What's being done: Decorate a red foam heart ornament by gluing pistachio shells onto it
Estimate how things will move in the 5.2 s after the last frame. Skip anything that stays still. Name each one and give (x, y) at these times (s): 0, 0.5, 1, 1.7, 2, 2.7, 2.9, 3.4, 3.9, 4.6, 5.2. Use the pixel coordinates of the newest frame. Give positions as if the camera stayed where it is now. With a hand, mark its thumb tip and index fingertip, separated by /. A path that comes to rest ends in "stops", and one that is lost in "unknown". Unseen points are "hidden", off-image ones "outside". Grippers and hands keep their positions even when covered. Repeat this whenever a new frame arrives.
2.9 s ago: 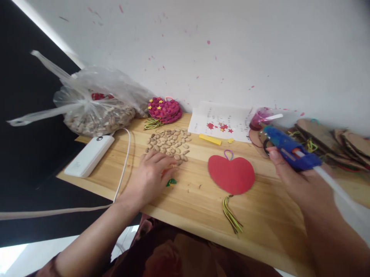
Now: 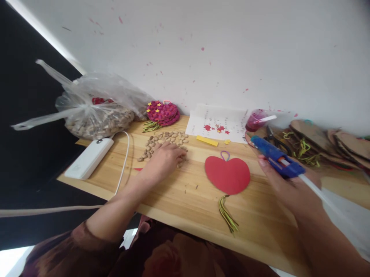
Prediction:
blue hot glue gun: (276, 158) (269, 157) (266, 158) (271, 156) (282, 153) (286, 155) (274, 159) (269, 162) (269, 161) (276, 157) (279, 158)
left hand: (181, 157)/(184, 158) (183, 157)/(186, 152) (185, 159)/(188, 155) (203, 159)/(205, 161) (234, 174)/(233, 173) (225, 162)/(231, 163) (228, 167)/(234, 170) (226, 169)/(232, 172) (226, 169)/(231, 171) (231, 173)/(235, 171) (233, 173)/(236, 169)
right hand: (261, 161)/(264, 159) (254, 162)/(253, 163) (252, 165)/(250, 160) (259, 157)/(253, 161) (270, 153)/(259, 159) (273, 156)/(266, 164) (265, 161)/(263, 168) (262, 166)/(259, 171) (260, 166)/(262, 175) (266, 160)/(261, 170) (270, 159)/(264, 171)

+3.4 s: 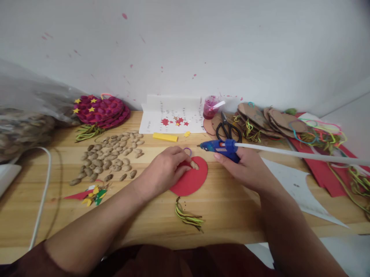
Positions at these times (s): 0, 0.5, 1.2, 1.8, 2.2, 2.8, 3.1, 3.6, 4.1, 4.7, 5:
blue hot glue gun: (223, 148) (222, 148) (226, 143) (229, 144) (227, 146) (225, 148) (227, 148) (222, 146) (215, 147) (211, 149) (211, 149)
beige nut shell: hidden hidden hidden hidden hidden hidden hidden (177, 170) (176, 168) (180, 162) (182, 162)
left hand: (186, 165)/(193, 166) (186, 165)/(192, 165) (192, 168)/(196, 163) (192, 168)/(196, 161) (92, 138)/(100, 141) (105, 158)/(112, 158) (109, 156)/(113, 158) (170, 168)/(174, 168) (178, 173)/(176, 168) (177, 164)/(183, 161) (177, 164)/(183, 162)
right hand: (216, 154)/(217, 159) (215, 155)/(219, 162) (218, 149)/(217, 157) (220, 148)/(219, 158) (218, 154)/(219, 163) (216, 154)/(217, 163) (216, 154)/(216, 162) (213, 151)/(210, 158) (208, 153)/(202, 159) (206, 154)/(199, 159) (205, 154)/(198, 159)

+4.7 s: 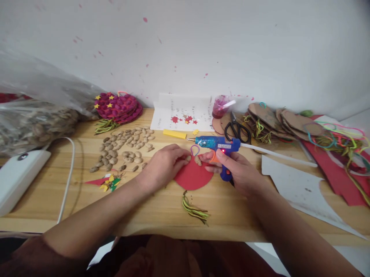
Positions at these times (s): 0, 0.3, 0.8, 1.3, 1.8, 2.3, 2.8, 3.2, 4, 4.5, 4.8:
blue hot glue gun: (220, 146) (219, 146) (223, 144) (233, 141) (231, 143) (231, 143) (229, 142) (232, 143) (225, 144) stops
left hand: (185, 159)/(191, 157) (185, 160)/(191, 158) (182, 157)/(187, 155) (94, 137)/(100, 134) (108, 153)/(114, 151) (111, 152)/(117, 149) (116, 153)/(121, 151) (122, 162)/(126, 156) (177, 173)/(181, 174) (183, 165)/(186, 164) (185, 165)/(187, 166)
right hand: (215, 150)/(207, 156) (214, 151)/(206, 155) (218, 149)/(210, 154) (223, 148)/(218, 152) (220, 150)/(218, 153) (219, 148)/(217, 153) (220, 148)/(217, 154) (222, 149)/(218, 154) (217, 151)/(213, 155) stops

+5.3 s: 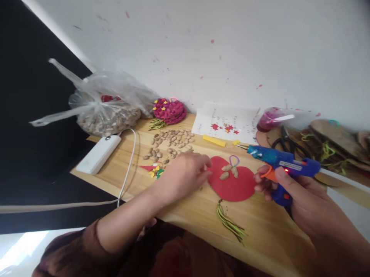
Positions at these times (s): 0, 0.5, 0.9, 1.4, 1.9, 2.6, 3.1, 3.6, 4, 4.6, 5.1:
blue hot glue gun: (284, 163) (283, 162) (285, 163) (285, 162) (285, 161) (288, 163) (293, 161) (290, 162) (287, 161) stops
left hand: (207, 170)/(208, 170) (168, 157)/(173, 155) (172, 155)/(176, 154) (171, 159)/(176, 151) (172, 159)/(181, 147) (175, 160)/(179, 146) (229, 180)/(245, 173) (232, 182)/(244, 172) (193, 153)/(196, 145) (147, 151)/(151, 147) (155, 152)/(160, 150)
right hand: (272, 169)/(263, 173) (271, 168)/(263, 171) (270, 166)/(262, 171) (272, 166)/(262, 172) (271, 166)/(262, 171) (276, 166)/(265, 172) (282, 163)/(266, 169) (280, 166)/(265, 172) (278, 165)/(263, 171) (271, 166)/(263, 170) (267, 165)/(261, 171)

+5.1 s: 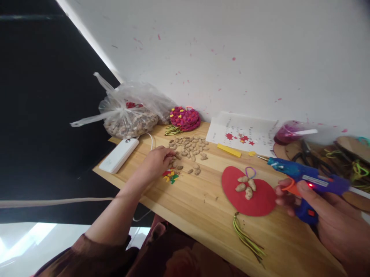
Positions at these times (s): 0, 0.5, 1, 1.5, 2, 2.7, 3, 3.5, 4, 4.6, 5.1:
left hand: (170, 157)/(175, 156) (176, 142)/(182, 143) (182, 144)/(186, 143) (188, 143)/(190, 145) (212, 176)/(217, 182) (206, 192)/(220, 186) (208, 192)/(225, 191) (173, 155)/(182, 157) (179, 153)/(182, 152) (186, 152)/(185, 153) (179, 150)/(183, 148)
right hand: (290, 180)/(282, 185) (292, 181)/(287, 187) (291, 183)/(287, 188) (294, 180)/(283, 187) (302, 182)/(286, 187) (298, 182)/(284, 187) (294, 183)/(283, 186) (292, 184)/(284, 187) (291, 185)/(283, 187) (289, 184)/(283, 187) (292, 181)/(284, 186)

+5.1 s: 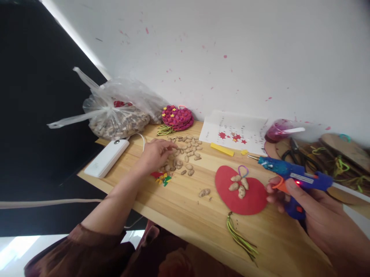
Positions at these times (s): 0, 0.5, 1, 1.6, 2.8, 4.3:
left hand: (172, 150)/(176, 148) (179, 148)/(181, 149) (184, 148)/(184, 148) (174, 139)/(176, 139) (189, 135)/(191, 136) (171, 147)/(172, 148)
right hand: (283, 179)/(275, 184) (282, 180)/(275, 183) (282, 183)/(275, 184) (280, 181)/(275, 185) (285, 181)/(283, 206) (286, 180)/(277, 191)

